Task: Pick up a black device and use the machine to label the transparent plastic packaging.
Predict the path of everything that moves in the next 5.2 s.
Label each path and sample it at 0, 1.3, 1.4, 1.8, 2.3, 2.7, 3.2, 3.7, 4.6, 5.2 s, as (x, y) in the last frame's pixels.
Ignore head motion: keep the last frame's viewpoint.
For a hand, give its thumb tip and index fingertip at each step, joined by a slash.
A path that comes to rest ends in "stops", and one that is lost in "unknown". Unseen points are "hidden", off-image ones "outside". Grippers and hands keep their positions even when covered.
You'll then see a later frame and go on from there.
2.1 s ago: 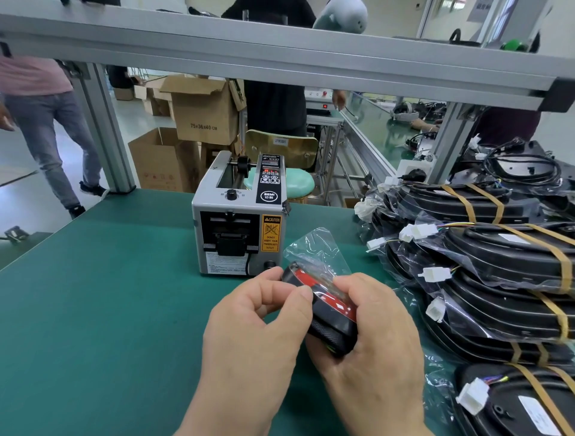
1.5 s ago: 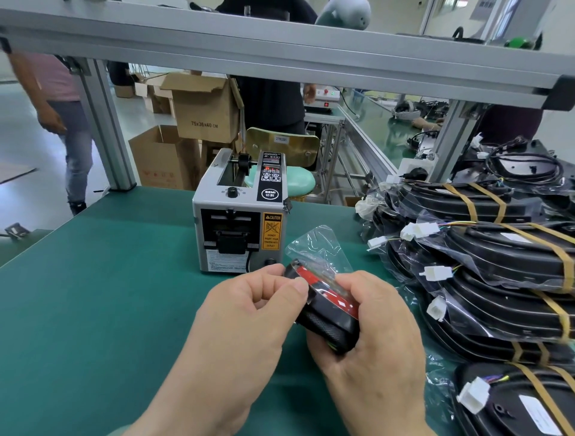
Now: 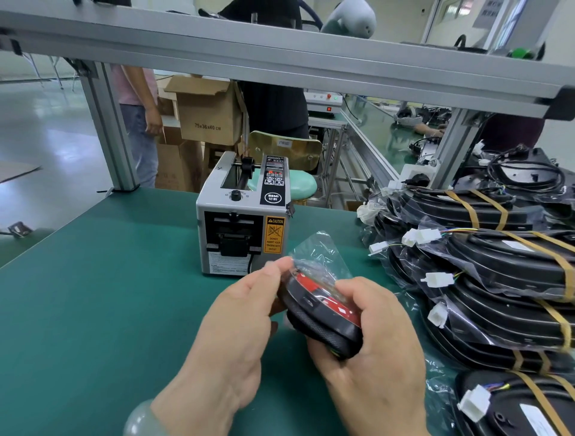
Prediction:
black and red device in clear plastic bag: (323, 310) (314, 326) (315, 328) (314, 327) (307, 315) (306, 314) (308, 314) (308, 316) (303, 326) (304, 325)
left hand: (282, 257)/(306, 255) (298, 301)/(315, 280) (308, 293)/(319, 295) (320, 278)/(303, 299) (231, 231)/(229, 239) (232, 235)/(239, 237) (234, 235)/(239, 233) (231, 227)/(234, 232) (277, 301)/(289, 311) (286, 301)/(295, 319)
right hand: (308, 332)/(332, 278) (302, 352)/(315, 284) (300, 354)/(309, 270) (318, 356)/(306, 271) (300, 342)/(308, 268) (298, 342)/(306, 268) (298, 337)/(304, 263) (299, 375)/(303, 299) (299, 417)/(302, 327) (296, 413)/(301, 325)

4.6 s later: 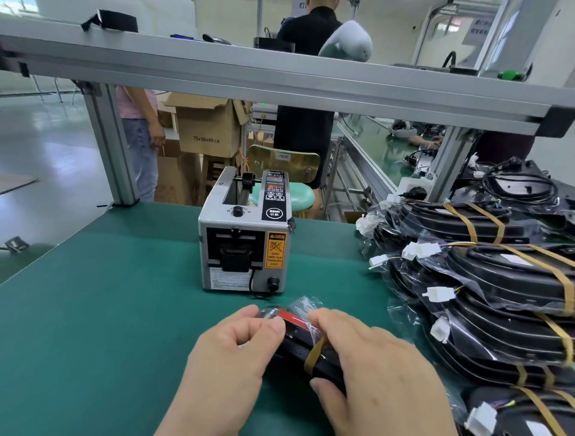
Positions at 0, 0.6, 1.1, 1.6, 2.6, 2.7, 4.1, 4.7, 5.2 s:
black and red device in clear plastic bag: (307, 343) (308, 343) (307, 343) (307, 343) (313, 342) (315, 341) (329, 348) (328, 350) (326, 340)
left hand: (280, 319)/(293, 329) (289, 319)/(298, 337) (290, 316)/(300, 330) (289, 317)/(300, 332) (311, 311)/(289, 287) (313, 305)/(291, 289) (267, 272)/(284, 278) (265, 274)/(284, 284) (253, 262)/(272, 274)
right hand: outside/(305, 344) (301, 434)/(305, 342) (299, 432)/(304, 343) (299, 435)/(304, 346) (297, 367)/(303, 298) (298, 364)/(305, 291) (352, 320)/(342, 327) (381, 340)/(385, 350) (320, 403)/(341, 316)

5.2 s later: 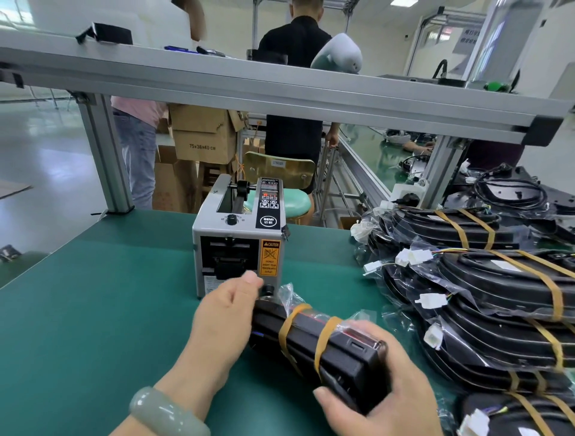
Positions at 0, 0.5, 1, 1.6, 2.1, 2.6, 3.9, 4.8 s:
black and red device in clear plastic bag: (319, 349) (320, 351) (321, 352) (320, 355) (321, 353) (339, 352) (340, 362) (341, 361)
left hand: (247, 270)/(266, 282) (232, 257)/(236, 262) (228, 248)/(230, 253) (227, 255)/(230, 259) (224, 252)/(230, 257) (312, 318)/(308, 311) (335, 349)/(350, 360) (338, 326)/(311, 288)
right hand: (312, 412)/(334, 325) (311, 409)/(333, 324) (311, 411)/(334, 326) (311, 408)/(335, 326) (316, 410)/(332, 332) (318, 390)/(354, 313) (316, 379)/(337, 326) (313, 380)/(339, 322)

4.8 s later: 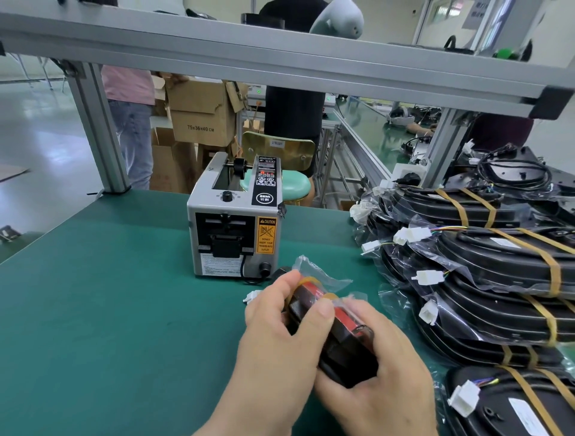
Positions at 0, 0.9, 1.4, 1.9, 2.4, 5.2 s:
black and red device in clear plastic bag: (334, 333) (225, 278) (252, 296) (247, 251) (218, 335) hidden
left hand: (333, 298)/(306, 263) (171, 228)/(149, 206) (215, 245)/(210, 222) (173, 238)/(182, 234) (173, 279)/(136, 263) unknown
right hand: (307, 351)/(333, 295) (326, 337)/(336, 342) (333, 288)/(313, 280) (279, 354)/(267, 323) (285, 326)/(311, 299) unknown

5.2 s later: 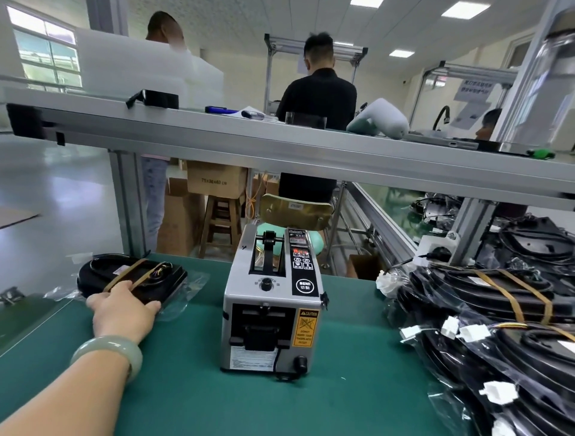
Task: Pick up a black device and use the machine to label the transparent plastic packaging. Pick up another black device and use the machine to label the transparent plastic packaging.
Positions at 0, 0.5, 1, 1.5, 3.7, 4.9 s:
black and red device in clear plastic bag: (537, 361) (537, 361) (537, 361) (573, 362) (351, 431) (365, 424)

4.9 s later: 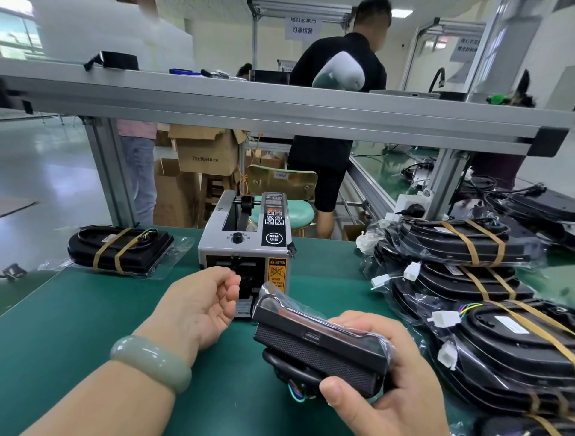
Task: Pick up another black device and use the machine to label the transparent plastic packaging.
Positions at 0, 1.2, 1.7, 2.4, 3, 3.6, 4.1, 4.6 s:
left hand: (235, 273)/(238, 274) (234, 271)/(234, 277) (234, 272)/(235, 280) (185, 255)/(202, 256) (178, 251)/(198, 257) (182, 254)/(191, 263) (236, 277)/(237, 280) (236, 267)/(236, 275)

